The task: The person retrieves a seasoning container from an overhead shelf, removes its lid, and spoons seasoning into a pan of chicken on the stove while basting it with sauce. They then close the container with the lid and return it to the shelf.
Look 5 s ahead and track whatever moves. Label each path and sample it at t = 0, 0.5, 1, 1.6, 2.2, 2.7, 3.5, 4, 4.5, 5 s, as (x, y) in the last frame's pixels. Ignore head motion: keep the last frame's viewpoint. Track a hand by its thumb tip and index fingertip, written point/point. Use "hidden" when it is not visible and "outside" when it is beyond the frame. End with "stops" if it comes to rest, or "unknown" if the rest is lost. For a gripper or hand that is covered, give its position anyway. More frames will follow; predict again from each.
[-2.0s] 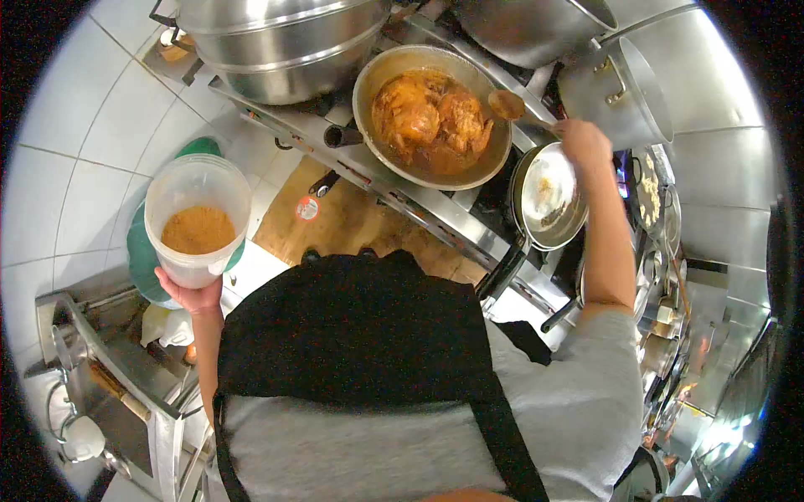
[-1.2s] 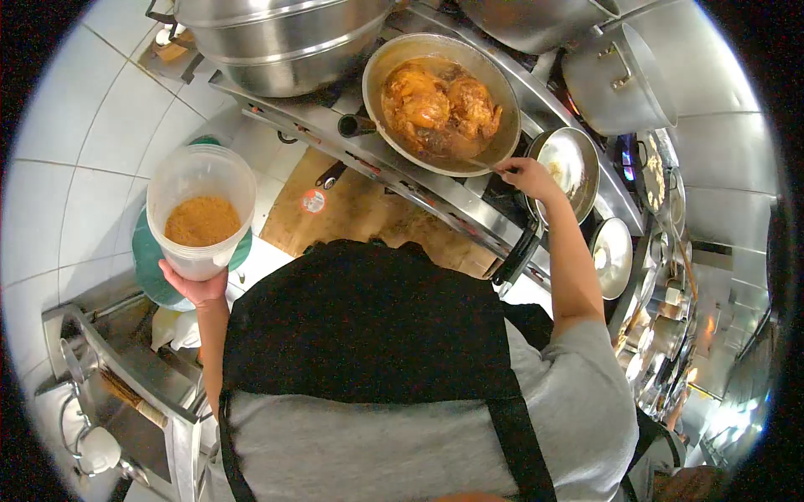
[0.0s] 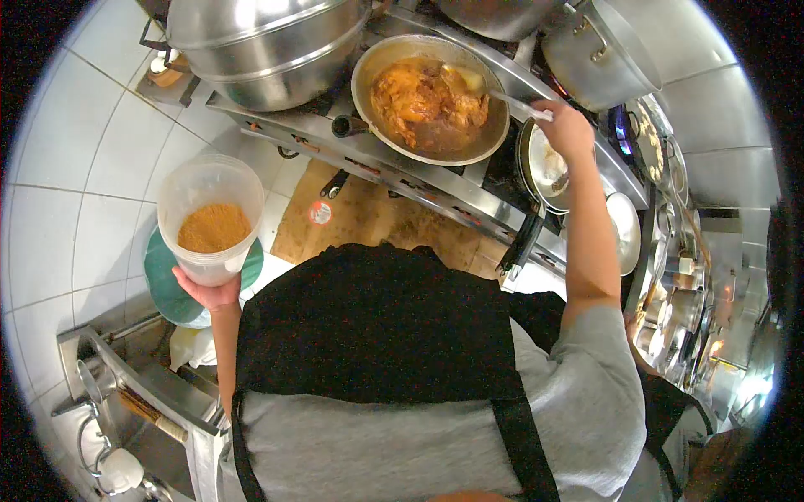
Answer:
translucent plastic seasoning container: (211, 220) (209, 228) (210, 228) (210, 226) (208, 226) (205, 222) (202, 233) (205, 226) (209, 217) (205, 226)
long metal spoon: (500, 97) (463, 142) (482, 148) (483, 79) (462, 143) (492, 151) (467, 142) (484, 152) (500, 122) (462, 143)
left hand: (173, 268)/(190, 234) (172, 277)/(188, 243) (174, 277)/(189, 242) (174, 274)/(191, 241) (173, 275)/(188, 241) (170, 275)/(185, 237) (171, 288)/(184, 248) (171, 279)/(188, 237) (172, 270)/(192, 229) (171, 279)/(187, 239)
right hand: (541, 123)/(536, 109) (500, 156)/(500, 147) (532, 164)/(530, 156) (534, 96)/(523, 82) (499, 161)/(497, 149) (535, 175)/(534, 169) (507, 157)/(503, 146) (527, 175)/(527, 166) (546, 141)/(542, 137) (501, 160)/(499, 150)

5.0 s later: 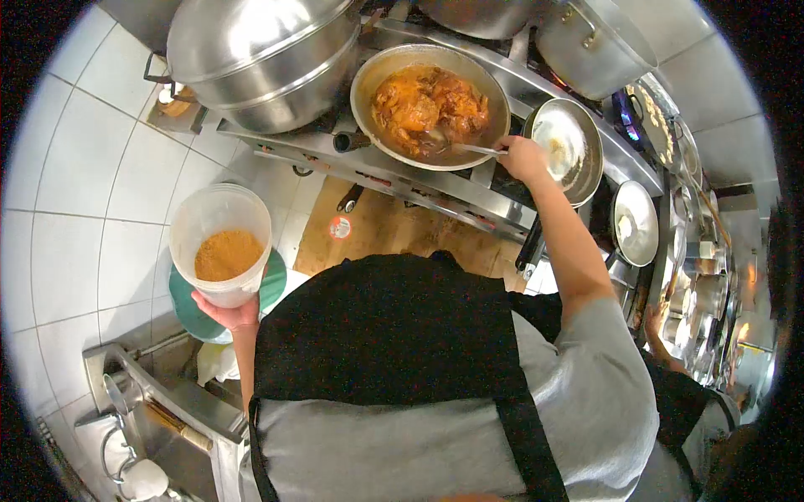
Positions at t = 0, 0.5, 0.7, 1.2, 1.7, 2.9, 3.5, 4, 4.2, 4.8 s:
translucent plastic seasoning container: (221, 245) (222, 246) (223, 245) (223, 247) (220, 244) (214, 251) (214, 266) (213, 273) (212, 271) (221, 255)
long metal spoon: (462, 147) (486, 149) (477, 126) (489, 136) (465, 153) (461, 55) (460, 48) (431, 58) (441, 47) (484, 71)
left hand: (192, 294)/(205, 257) (191, 295)/(204, 259) (193, 293)/(205, 258) (193, 296)/(205, 261) (189, 294)/(202, 259) (186, 303)/(197, 267) (189, 314)/(199, 278) (197, 320)/(202, 284) (196, 319)/(201, 283) (200, 305)/(209, 269)
right hand: (503, 159)/(500, 150) (535, 162)/(533, 153) (531, 134)/(529, 126) (540, 141)/(536, 129) (506, 166)/(503, 156) (508, 62)/(500, 58) (510, 54)/(499, 50) (479, 52)/(473, 47) (492, 45)/(483, 41) (529, 83)/(523, 80)

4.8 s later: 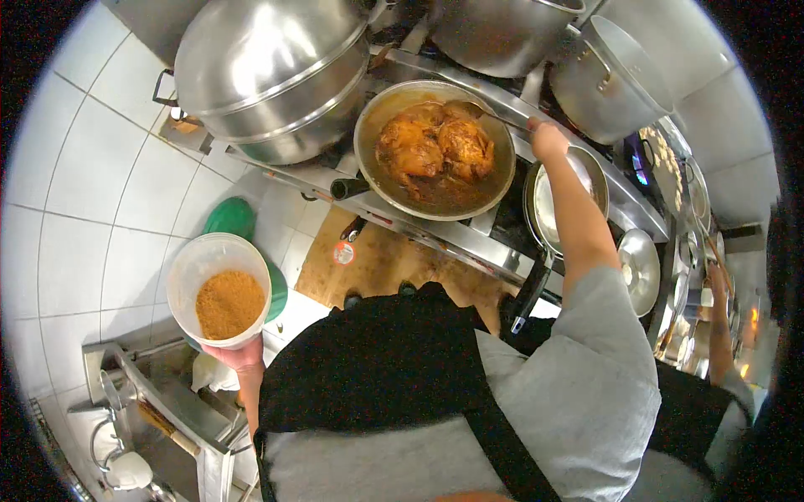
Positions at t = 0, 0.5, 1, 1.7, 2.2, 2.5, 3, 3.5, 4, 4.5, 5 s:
translucent plastic seasoning container: (219, 290) (218, 273) (210, 264) (214, 264) (223, 263) (214, 270) (206, 280) (197, 294) (194, 291) (197, 284) (225, 256)
long metal spoon: (491, 115) (515, 145) (523, 177) (519, 177) (499, 209) (471, 214) (413, 192) (406, 137) (430, 100) (489, 108) (532, 117)
left hand: (196, 335)/(207, 301) (191, 314)/(205, 283) (178, 299)/(194, 273) (180, 300)/(196, 273) (186, 300)/(205, 271) (181, 308)/(197, 275) (176, 319)/(190, 286) (172, 333)/(184, 300) (170, 334)/(181, 299) (175, 326)/(185, 292) (189, 297)/(208, 265)
right hand: (537, 130)/(531, 126) (539, 169)/(540, 165) (578, 203)/(564, 190) (566, 191)/(554, 183) (545, 251)/(537, 234) (515, 249)/(503, 233) (465, 210)/(450, 197) (453, 151)/(457, 146) (473, 113)/(467, 107) (522, 137)/(512, 126) (553, 188)/(547, 166)

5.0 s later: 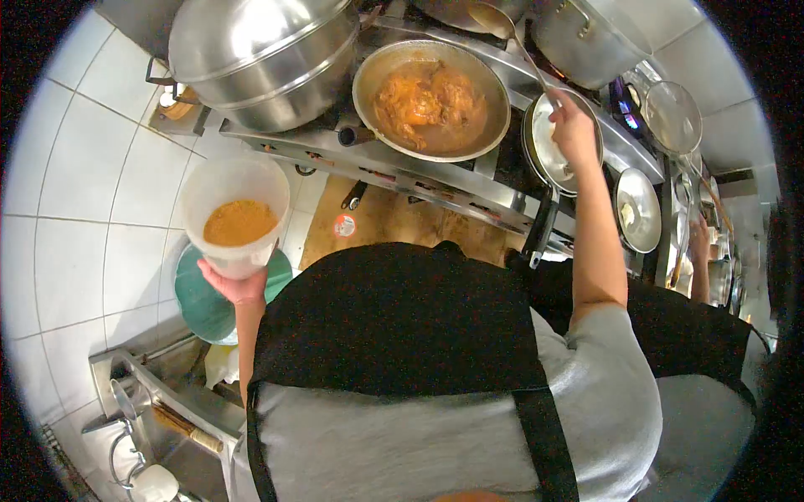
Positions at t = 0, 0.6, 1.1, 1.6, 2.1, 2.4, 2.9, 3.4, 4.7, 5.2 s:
translucent plastic seasoning container: (235, 215) (239, 232) (278, 202) (301, 200) (301, 187) (317, 185) (309, 178) (276, 206) (242, 221) (228, 235)
long metal spoon: (524, 54) (503, 108) (356, 176) (345, 222) (373, 186) (385, 193) (482, 134) (493, 129) (451, 92) (458, 108)
yellow round lid: hidden (215, 153) (235, 177) (256, 177) (261, 166) (277, 160) hidden hidden hidden hidden
left hand: (198, 261)/(216, 228) (181, 242)/(206, 195) (211, 227)/(237, 199) (240, 214)/(262, 196) (233, 209)/(263, 188) (248, 204)/(276, 185) (243, 204)/(273, 182) (221, 243)/(245, 218) (200, 269)/(218, 235) (191, 280)/(207, 248)
right hand: (553, 115)/(544, 96) (530, 167)/(525, 154) (470, 194)/(439, 170) (424, 225)/(395, 202) (457, 186)/(436, 173) (468, 196)/(449, 187) (560, 175)/(547, 164) (538, 139)/(534, 130) (509, 107)/(503, 94) (518, 120)/(509, 113)

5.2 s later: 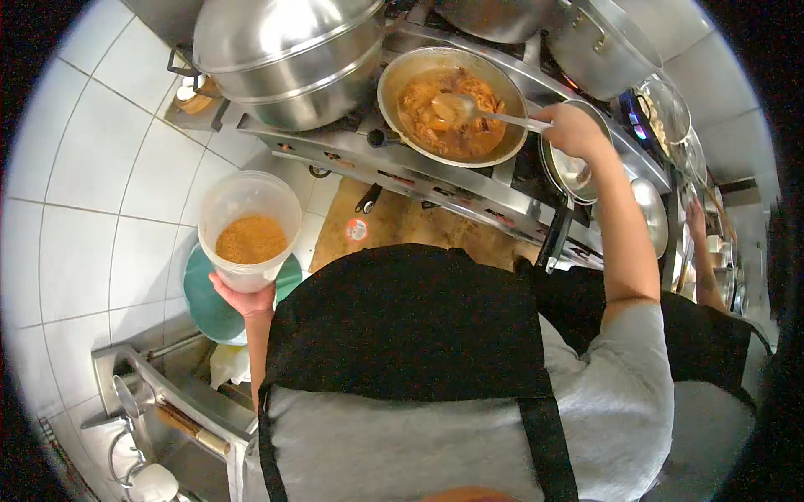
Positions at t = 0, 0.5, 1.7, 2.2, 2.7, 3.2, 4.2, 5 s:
translucent plastic seasoning container: (250, 231) (262, 216) (274, 208) (281, 196) (278, 197) (269, 203) (313, 125) (264, 204)
long metal spoon: (487, 115) (500, 144) (553, 95) (529, 122) (540, 96) (529, 108) (536, 131) (539, 89)
left hand: (209, 276)/(226, 244) (214, 254)/(235, 225) (230, 255)/(252, 218) (240, 242)/(263, 205) (237, 242)/(257, 205) (233, 248)/(254, 209) (288, 151)/(319, 123) (243, 272)/(255, 226)
right hand: (544, 129)/(534, 123) (529, 153)/(526, 148) (581, 97)/(581, 96) (541, 140)/(539, 140) (559, 117)/(557, 118) (541, 118)/(538, 120) (535, 168)/(538, 160) (566, 118)/(559, 104)

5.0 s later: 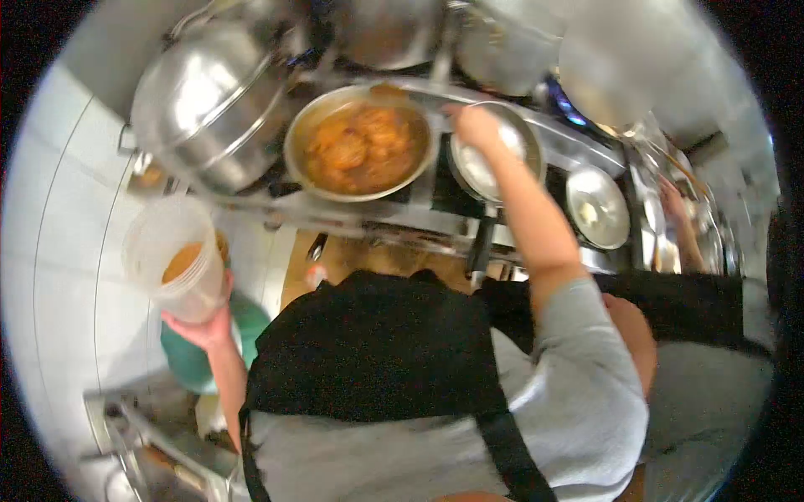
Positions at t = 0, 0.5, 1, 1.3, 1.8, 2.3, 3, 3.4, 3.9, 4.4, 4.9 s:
translucent plastic seasoning container: (177, 259) (185, 324) (174, 319) (165, 316) (170, 378) (238, 448) outside outside outside outside outside
long metal spoon: (418, 102) (364, 90) (368, 142) (360, 143) (351, 125) (381, 165) (161, 494) outside outside stops
yellow round lid: (219, 248) (217, 306) hidden hidden hidden hidden hidden hidden outside outside outside
left hand: (163, 310)/(176, 276) (176, 369)/(182, 337) (163, 367)/(166, 348) (156, 358)/(163, 338) (180, 425)/(175, 391) (245, 490)/(232, 457) outside outside outside outside outside
right hand: (453, 122)/(445, 111) (398, 87)/(393, 85) (397, 175)/(405, 162) (387, 199)/(390, 200) (376, 196)/(371, 207) (392, 199)/(387, 200) (187, 484)/(175, 484) outside outside outside outside

